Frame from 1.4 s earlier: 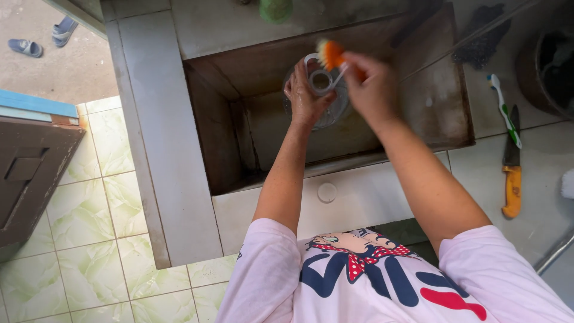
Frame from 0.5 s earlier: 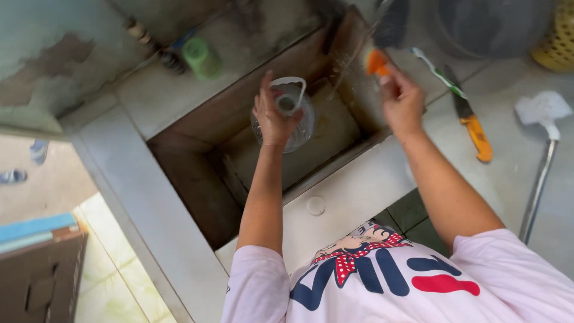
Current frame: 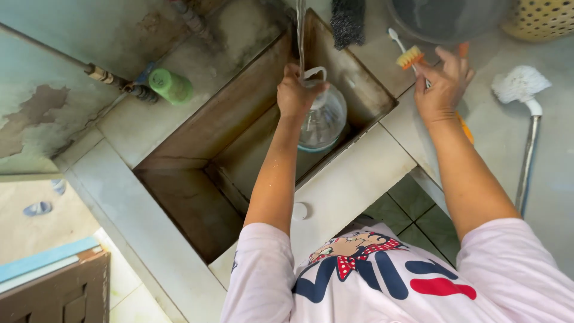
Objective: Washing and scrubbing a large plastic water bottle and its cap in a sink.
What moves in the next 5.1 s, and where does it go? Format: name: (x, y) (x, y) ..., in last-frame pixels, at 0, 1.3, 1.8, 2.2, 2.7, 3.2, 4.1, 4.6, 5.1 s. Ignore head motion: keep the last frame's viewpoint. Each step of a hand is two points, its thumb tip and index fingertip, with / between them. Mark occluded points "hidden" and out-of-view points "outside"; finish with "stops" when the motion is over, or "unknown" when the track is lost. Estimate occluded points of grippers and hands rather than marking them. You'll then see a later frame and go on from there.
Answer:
large clear plastic water bottle: (318, 117) (296, 113) (301, 104) (314, 84) (313, 84) (314, 77) (315, 76) (312, 75) (285, 111)
left hand: (326, 88)/(301, 74) (230, 97)/(248, 106) (211, 66)/(235, 59) (245, 16)/(272, 14) (246, 15)/(277, 14) (257, 8)/(291, 12) (268, 4)/(291, 16) (300, 56)/(262, 33) (249, 104)/(214, 94)
right hand: (417, 77)/(415, 71) (337, 76)/(333, 88) (332, 73)/(321, 90) (345, 67)/(329, 80) (338, 79)/(323, 88) (343, 75)/(325, 78) (347, 68)/(323, 69) (345, 78)/(329, 78) (331, 88)/(331, 98)

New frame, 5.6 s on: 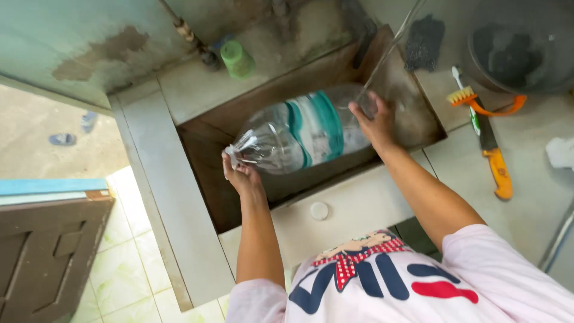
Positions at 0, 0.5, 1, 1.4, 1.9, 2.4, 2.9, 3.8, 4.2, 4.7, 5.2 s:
large clear plastic water bottle: (305, 131) (299, 95) (269, 100) (316, 97) (354, 101) (368, 107) (361, 112) (360, 114) (359, 116) (281, 133) (268, 128)
left hand: (225, 156)/(230, 149) (264, 129)/(273, 120) (256, 127)/(259, 113) (223, 133)/(225, 107) (321, 96)/(316, 69) (386, 96)/(374, 73) (377, 96)/(361, 76) (374, 98)/(358, 78) (372, 100)/(356, 81) (186, 150)/(181, 136) (158, 178)/(164, 155)
right hand: (350, 109)/(371, 96) (267, 118)/(264, 82) (253, 152)/(239, 115) (398, 92)/(403, 97) (410, 106)/(393, 114) (403, 100)/(381, 101) (397, 102)/(373, 106) (396, 102)/(375, 108) (394, 103)/(373, 109) (360, 94)/(366, 89) (350, 96)/(346, 91)

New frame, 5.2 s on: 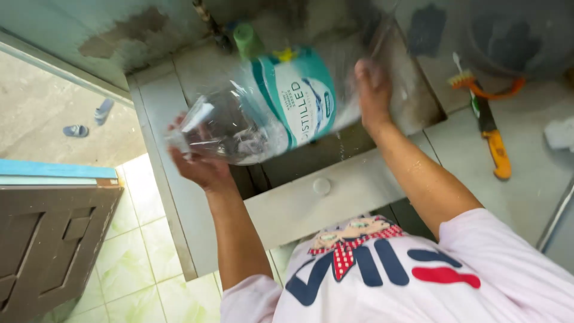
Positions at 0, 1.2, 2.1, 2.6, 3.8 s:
large clear plastic water bottle: (280, 105) (433, 34) (345, 62) (361, 96) (365, 95)
left hand: (177, 146)/(183, 128) (354, 78)/(370, 69) (285, 45)/(265, 33) (384, 73)/(369, 51) (391, 73)/(375, 49)
right hand: (357, 77)/(354, 76) (470, 66)/outside (396, 107)/(395, 105) (393, 101)/(377, 107) (396, 101)/(383, 106)

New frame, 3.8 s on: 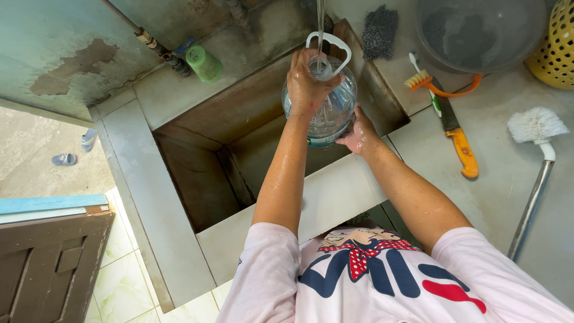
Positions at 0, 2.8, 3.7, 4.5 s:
large clear plastic water bottle: (324, 100) (201, 81) outside outside
left hand: (341, 79)/(320, 55) (245, 127)/(261, 111) outside (572, 182)/outside
right hand: (359, 103)/(349, 108) (156, 173)/(156, 91) (540, 232)/outside (448, 198)/(469, 201)

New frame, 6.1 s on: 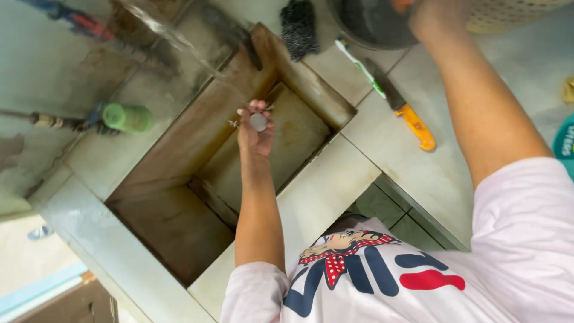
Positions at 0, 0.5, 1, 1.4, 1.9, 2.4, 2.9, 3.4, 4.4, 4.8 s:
orange scrub brush: hidden (226, 147) (189, 171) (189, 185) (210, 189) (210, 189) (195, 195) (229, 169) (229, 170) (223, 191)
white bottle cap: (258, 122) (228, 159) (182, 194) (155, 197) (139, 197) (161, 189) (170, 200) (181, 212) (175, 228) (170, 228)
left hand: (240, 108)/(254, 106) (213, 145)/(236, 123) (177, 170)/(199, 141) (167, 165)/(191, 136) (147, 164)/(171, 137) (173, 147)/(195, 141) (187, 142)/(212, 155) (196, 148)/(217, 160) (188, 158)/(223, 166) (183, 158)/(214, 170)

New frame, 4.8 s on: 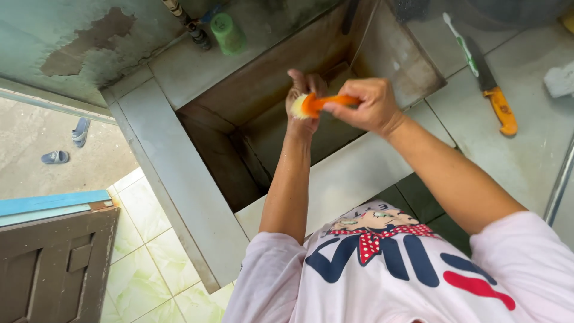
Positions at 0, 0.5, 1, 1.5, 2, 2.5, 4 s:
orange scrub brush: (327, 103) (329, 100) (338, 86) (338, 95) (326, 70) (334, 75) (356, 74)
white bottle cap: (308, 98) (307, 93) (305, 87) (295, 84) (314, 85) hidden (322, 90)
left hand: (287, 70)/(307, 94) (276, 68)/(299, 91) (278, 66)/(300, 83) (267, 59)/(291, 73) (275, 68)/(299, 82) (284, 61)/(302, 65) (311, 71)/(325, 91)
right hand: (335, 96)/(352, 93) (333, 101)/(351, 100) (337, 91)/(353, 92) (339, 96)/(348, 103) (332, 76)/(329, 66) (341, 77)/(336, 71) (354, 79)/(372, 78)

